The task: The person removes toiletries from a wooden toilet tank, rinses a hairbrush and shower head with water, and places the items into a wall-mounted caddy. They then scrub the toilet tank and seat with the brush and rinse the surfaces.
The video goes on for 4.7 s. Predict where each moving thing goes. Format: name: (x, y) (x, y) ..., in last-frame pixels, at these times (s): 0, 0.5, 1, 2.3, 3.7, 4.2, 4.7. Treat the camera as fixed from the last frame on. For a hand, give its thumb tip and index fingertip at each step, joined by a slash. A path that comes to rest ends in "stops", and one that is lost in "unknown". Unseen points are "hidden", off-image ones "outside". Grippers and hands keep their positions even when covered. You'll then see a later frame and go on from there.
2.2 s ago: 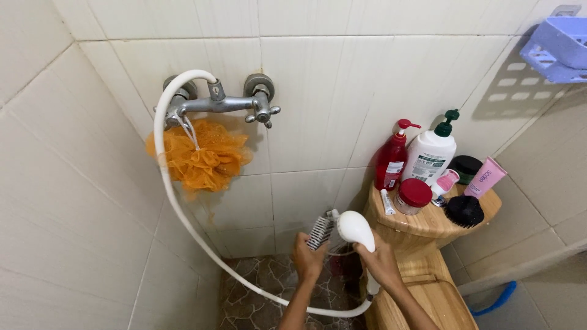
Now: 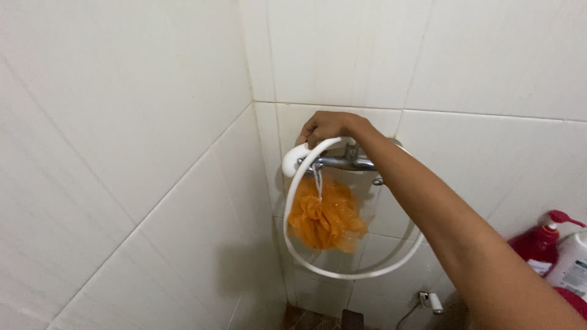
brown scrub brush with white bristles: hidden hidden (354, 322) outside hidden hidden outside
jar with red lid: (573, 303) (573, 303) (573, 303) (558, 306) outside (546, 328) outside
right hand: (306, 151)/(301, 147) (358, 123)/(372, 123) (392, 164)/(392, 193) outside unknown

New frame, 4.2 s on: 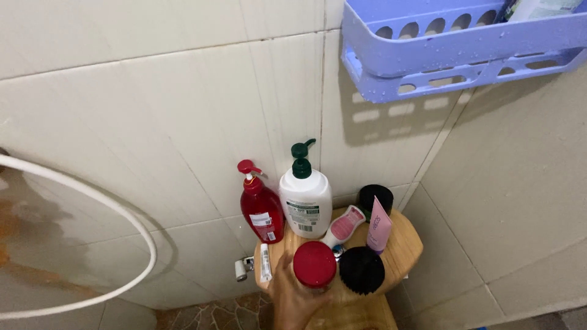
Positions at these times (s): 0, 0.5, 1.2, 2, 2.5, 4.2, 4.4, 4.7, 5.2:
brown scrub brush with white bristles: hidden (401, 324) (244, 283) (278, 273) (377, 294) hidden hidden hidden hidden
jar with red lid: (315, 266) (319, 280) (244, 295) (255, 276) (306, 262) (301, 269) stops
red pump bottle: (261, 209) (261, 209) (261, 209) (261, 209) (261, 209) (261, 209) (259, 212) (258, 212) (223, 192)
left hand: (333, 296)/(285, 252) (343, 303)/(296, 261) (263, 318)/(228, 272) (251, 277)/(240, 272) (329, 285)/(287, 243) (255, 273)/(225, 250) (285, 225)/(252, 200) (285, 217)/(251, 199) (266, 200)/(236, 161)

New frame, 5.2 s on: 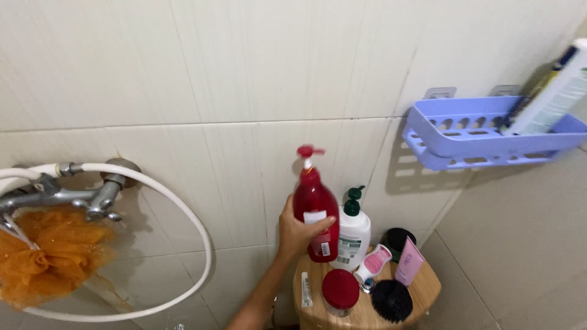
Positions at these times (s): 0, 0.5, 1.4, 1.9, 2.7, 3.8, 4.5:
red pump bottle: (316, 213) (393, 216) (568, 49) (539, 80) (555, 77) stops
pink tube: (408, 261) (408, 261) (408, 261) (408, 261) (408, 261) (455, 84) (447, 86)
left hand: (339, 222)/(307, 192) (414, 235)/(375, 182) outside/(547, 18) (542, 100)/(532, 59) (456, 121)/(442, 73) (402, 198)/(385, 171) (386, 225)/(381, 201)

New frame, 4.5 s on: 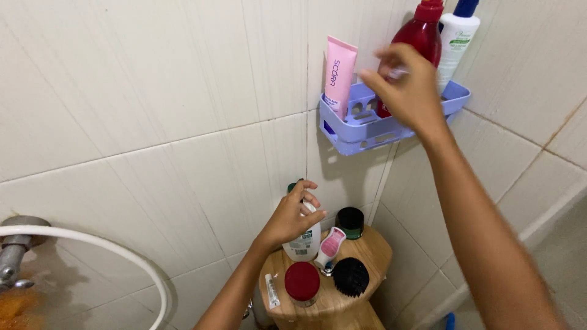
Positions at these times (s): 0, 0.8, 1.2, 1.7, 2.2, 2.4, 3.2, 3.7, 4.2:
jar with red lid: (302, 282) (302, 282) (302, 287) (302, 285) (302, 283) (305, 277) (415, 66) (394, 78) (397, 80)
dark green jar with black lid: (349, 222) (355, 227) (380, 236) (386, 209) (369, 98) (362, 111) (391, 117) stops
left hand: (325, 213)/(318, 191) (316, 243)/(314, 230) (319, 310)/(289, 262) unknown
right hand: (364, 79)/(378, 72) (341, 223)/(359, 214) (381, 222)/(385, 230) (390, 215)/(402, 187) (358, 90)/(370, 69) (349, 104)/(363, 94) (415, 98)/(410, 77) (403, 114)/(391, 88) (380, 114)/(377, 118)

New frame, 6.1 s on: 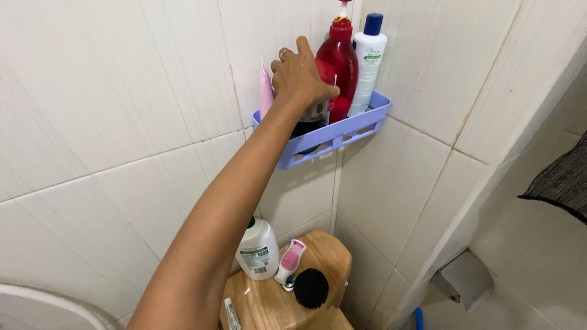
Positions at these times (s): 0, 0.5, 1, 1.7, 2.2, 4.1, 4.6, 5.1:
jar with red lid: (318, 90) (296, 97) stops
small white and pink bottle: (290, 260) (290, 260) (290, 260) (293, 256) (295, 253) (368, 99) stops
round black scalp brush: (311, 288) (311, 288) (311, 288) (311, 288) (311, 288) (313, 259) (302, 27) (297, 49)
left hand: (340, 94)/(306, 50) (312, 95)/(348, 45) (300, 81)/(359, 49) (316, 232)/(310, 201) (256, 290)/(244, 262) unknown

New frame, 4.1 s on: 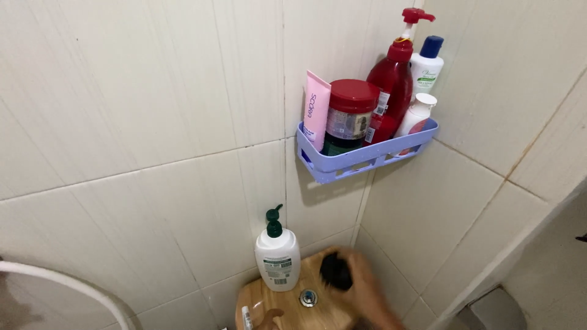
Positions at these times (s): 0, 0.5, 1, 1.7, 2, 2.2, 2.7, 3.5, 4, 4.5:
round black scalp brush: (336, 271) (359, 44) (348, 64) (350, 70) stops
small white tube: (247, 318) (247, 318) (247, 318) (247, 317) (267, 289) (304, 252) (332, 132) (329, 139) stops
right hand: (330, 284)/(336, 255) (348, 72)/(364, 20) (333, 81)/(357, 29) (286, 264)/(289, 248) (285, 312)/(277, 290) (309, 262)/(303, 247) (331, 120)/(336, 115) (315, 140)/(324, 133) (327, 222)/(327, 218) (279, 262)/(295, 227)

